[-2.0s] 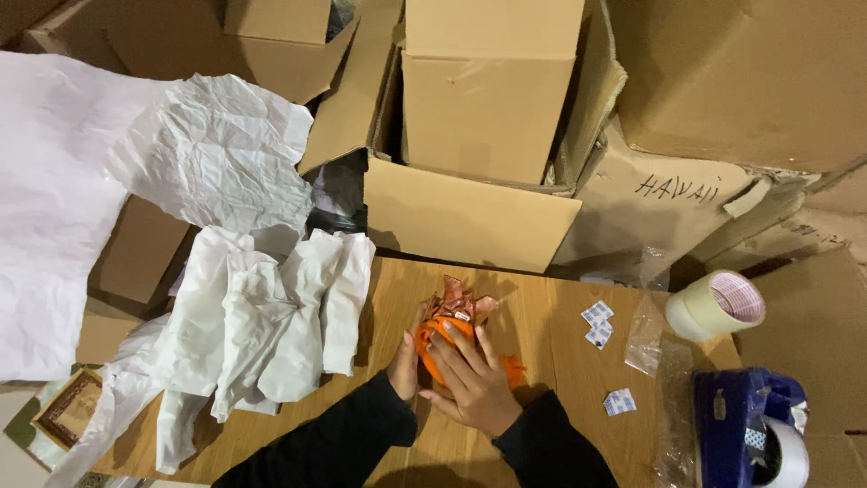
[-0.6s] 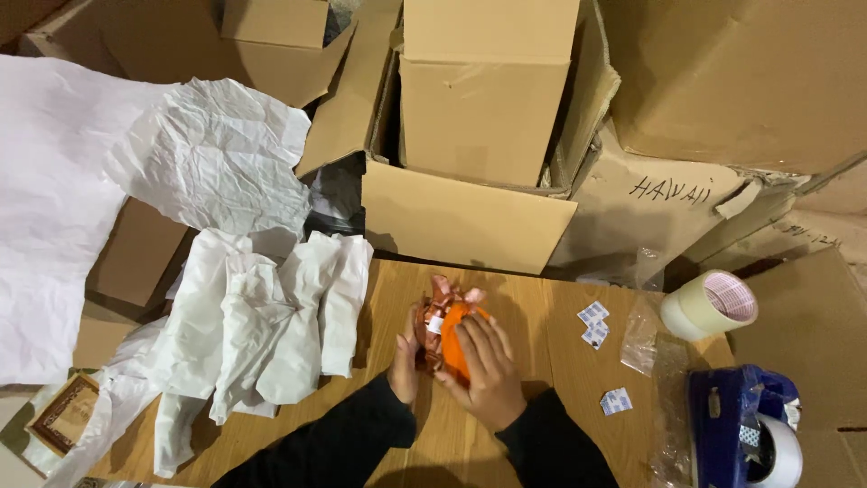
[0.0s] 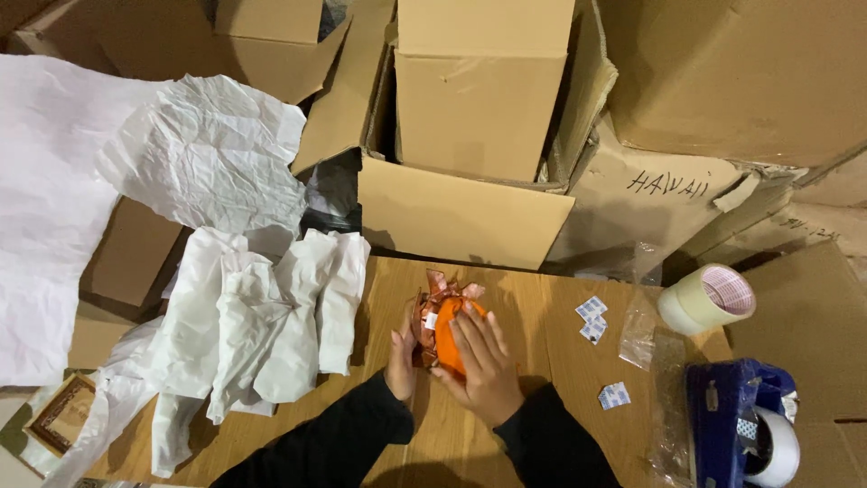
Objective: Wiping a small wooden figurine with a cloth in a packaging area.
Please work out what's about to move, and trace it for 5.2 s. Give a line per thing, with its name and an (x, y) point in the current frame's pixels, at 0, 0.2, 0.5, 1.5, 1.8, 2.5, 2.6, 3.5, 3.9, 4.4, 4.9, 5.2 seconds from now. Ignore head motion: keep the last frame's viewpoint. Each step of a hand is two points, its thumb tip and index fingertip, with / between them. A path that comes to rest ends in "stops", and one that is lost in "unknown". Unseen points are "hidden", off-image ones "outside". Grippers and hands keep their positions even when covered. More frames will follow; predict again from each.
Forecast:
brown wooden turtle figurine: (436, 323) (429, 316) (433, 320) (429, 313) (435, 318) (451, 328) (443, 321) (426, 306) (416, 299) (432, 307) (447, 329) (451, 339)
orange cloth: (455, 336) (441, 347) (447, 346) (439, 352) (447, 344) (446, 348) (441, 353) (444, 359) (440, 364) (439, 350) (451, 340) (475, 330)
left hand: (393, 332)/(411, 302) (377, 324)/(402, 294) (384, 330)/(405, 298) (381, 323)/(396, 296) (387, 329)/(405, 303) (418, 365)/(441, 303) (406, 350)/(416, 301) (374, 318)/(414, 291) (365, 313)/(410, 294) (386, 320)/(415, 299) (412, 347)/(430, 307) (431, 373)/(463, 311)
right hand: (431, 369)/(451, 323) (413, 394)/(430, 342) (422, 389)/(444, 337) (413, 398)/(433, 341) (428, 383)/(448, 331) (424, 389)/(440, 342) (417, 399)/(429, 348) (409, 409)/(419, 352) (401, 422)/(409, 362) (417, 394)/(428, 337) (431, 384)/(452, 317) (447, 367)/(480, 307)

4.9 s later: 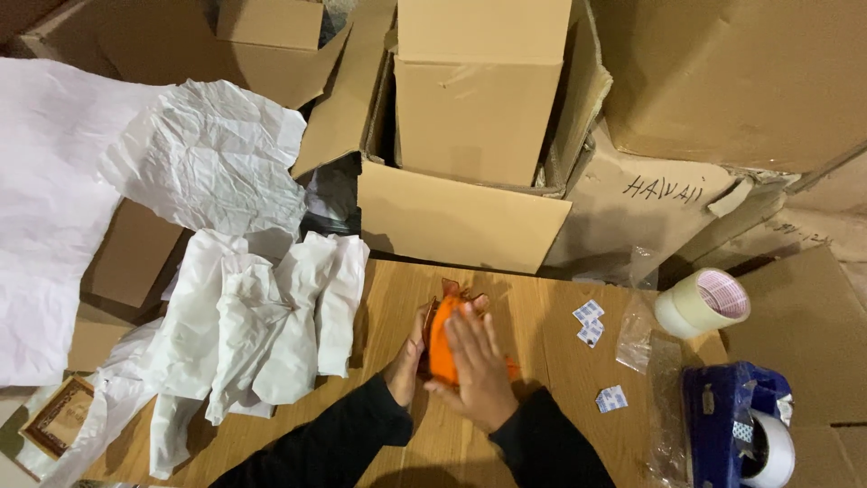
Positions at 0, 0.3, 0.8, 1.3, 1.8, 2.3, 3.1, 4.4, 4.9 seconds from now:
brown wooden turtle figurine: (444, 328) (448, 337) (444, 322) (445, 336) (432, 319) (433, 313) (430, 315) (422, 306) (426, 314)
orange cloth: (448, 339) (472, 329) (443, 352) (468, 327) (439, 341) (439, 351) (440, 353) (440, 355) (450, 340)
left hand: (409, 346)/(427, 306) (428, 371)/(460, 310) (413, 358)/(444, 305) (412, 355)/(447, 305) (388, 334)/(412, 299) (387, 333)/(402, 301) (381, 328)/(401, 297) (372, 319)/(395, 292) (381, 327)/(395, 297)
right hand: (428, 383)/(450, 317) (444, 365)/(477, 307) (407, 412)/(418, 340) (446, 365)/(471, 304) (423, 391)/(437, 325) (413, 406)/(420, 339) (408, 410)/(421, 342) (405, 406)/(409, 348) (426, 379)/(446, 326)

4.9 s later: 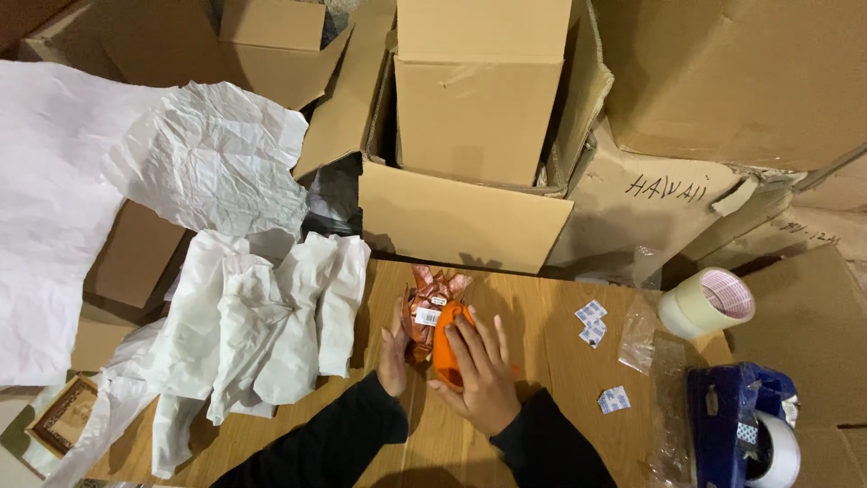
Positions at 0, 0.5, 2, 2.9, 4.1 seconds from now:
brown wooden turtle figurine: (428, 316) (421, 308) (465, 322) (457, 328) (435, 338)
orange cloth: (451, 343) (441, 351) (487, 351) (489, 355) (472, 364)
left hand: (383, 329)/(398, 299) (372, 321)/(390, 296) (414, 337)/(453, 310) (417, 346)/(448, 328) (419, 321)/(434, 307)
right hand: (427, 382)/(447, 328) (413, 399)/(429, 343) (482, 352)/(497, 329) (502, 329)/(510, 311) (495, 334)/(472, 321)

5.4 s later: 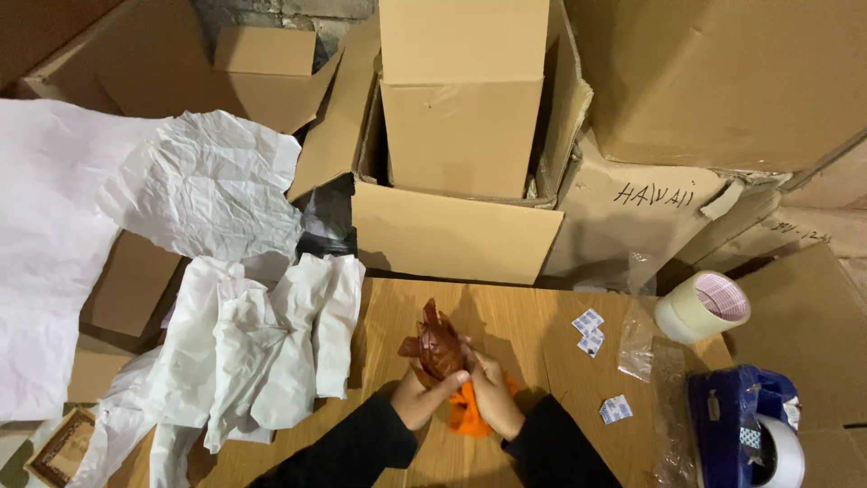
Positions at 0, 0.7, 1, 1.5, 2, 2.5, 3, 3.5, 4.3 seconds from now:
brown wooden turtle figurine: (439, 350) (431, 348) (434, 355) (435, 367) (433, 361) (430, 360) (437, 357) (438, 384) (442, 386)
orange cloth: (471, 408) (471, 399) (494, 371) (457, 357) (464, 353) (458, 357) (438, 371) (445, 362) (450, 380)
left hand: (464, 374)/(467, 345) (427, 351)/(428, 328) (418, 337)/(450, 327) (425, 338)/(450, 329) (424, 346)/(442, 331) (424, 364)/(423, 342) (410, 334)/(456, 333) (412, 345)/(455, 348) (417, 340)/(467, 354)
right hand: (463, 353)/(441, 346) (461, 358)/(473, 376) (507, 358)/(516, 348) (455, 371)/(447, 343) (460, 353)/(457, 323) (454, 365)/(450, 349) (442, 396)/(424, 383) (454, 369)/(443, 360) (428, 387)/(430, 379)

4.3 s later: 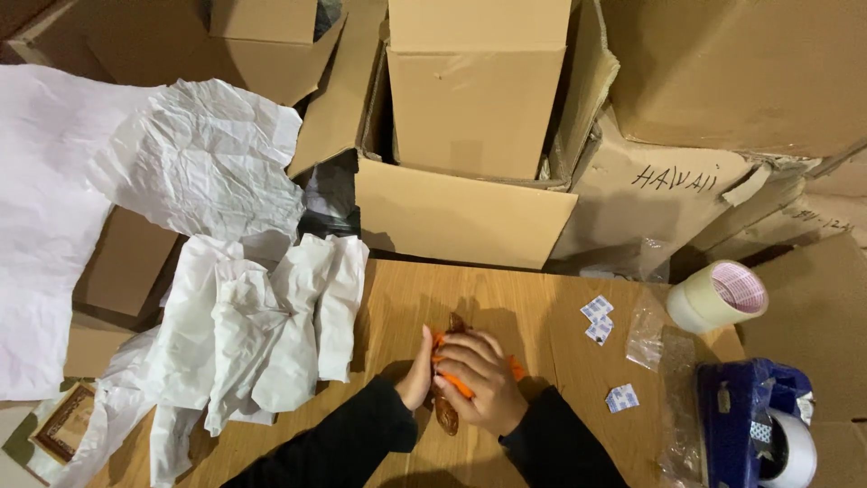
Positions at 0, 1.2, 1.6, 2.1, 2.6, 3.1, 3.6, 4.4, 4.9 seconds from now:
brown wooden turtle figurine: (448, 374) (451, 373) (452, 366) (451, 353) (456, 369) (460, 377) (465, 358) (467, 358) (450, 354)
orange cloth: (458, 371) (461, 351) (463, 344) (453, 366) (482, 355) (490, 364) (495, 356) (497, 357) (465, 342)
left hand: (423, 328)/(474, 342) (446, 341)/(478, 331) (444, 332)/(484, 331) (436, 327)/(476, 345) (453, 342)/(478, 329) (466, 356)/(491, 336) (467, 351)/(479, 349) (465, 347)/(477, 341) (444, 329)/(470, 319)
right hand: (435, 377)/(436, 369) (448, 368)/(452, 334) (449, 358)/(462, 331) (445, 372)/(451, 366) (480, 336)/(471, 324) (482, 332)/(475, 318) (501, 315)/(487, 307) (506, 311)/(497, 311) (473, 351)/(472, 332)

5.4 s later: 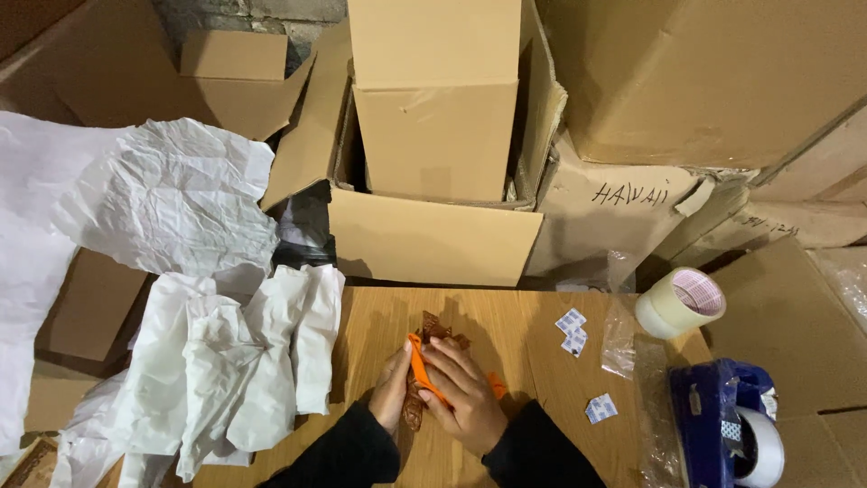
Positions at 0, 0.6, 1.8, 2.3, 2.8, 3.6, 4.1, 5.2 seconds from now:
brown wooden turtle figurine: (424, 369) (426, 365) (423, 379) (428, 384) (431, 379) (434, 384) (437, 375) (419, 354)
orange cloth: (431, 371) (426, 374) (428, 373) (438, 371) (458, 375) (454, 378) (462, 380) (447, 376)
left hand: (407, 343)/(435, 347) (406, 350)/(431, 358) (408, 347)/(441, 352) (416, 355)/(446, 365) (412, 350)/(447, 365) (417, 356)/(444, 383) (419, 355)/(443, 364) (412, 349)/(427, 352)
right hand: (422, 388)/(417, 364) (430, 390)/(416, 371) (423, 396)/(417, 380) (433, 384)/(435, 363) (457, 361)/(454, 345) (450, 367)/(449, 359) (466, 354)/(463, 346) (443, 375)/(441, 373)

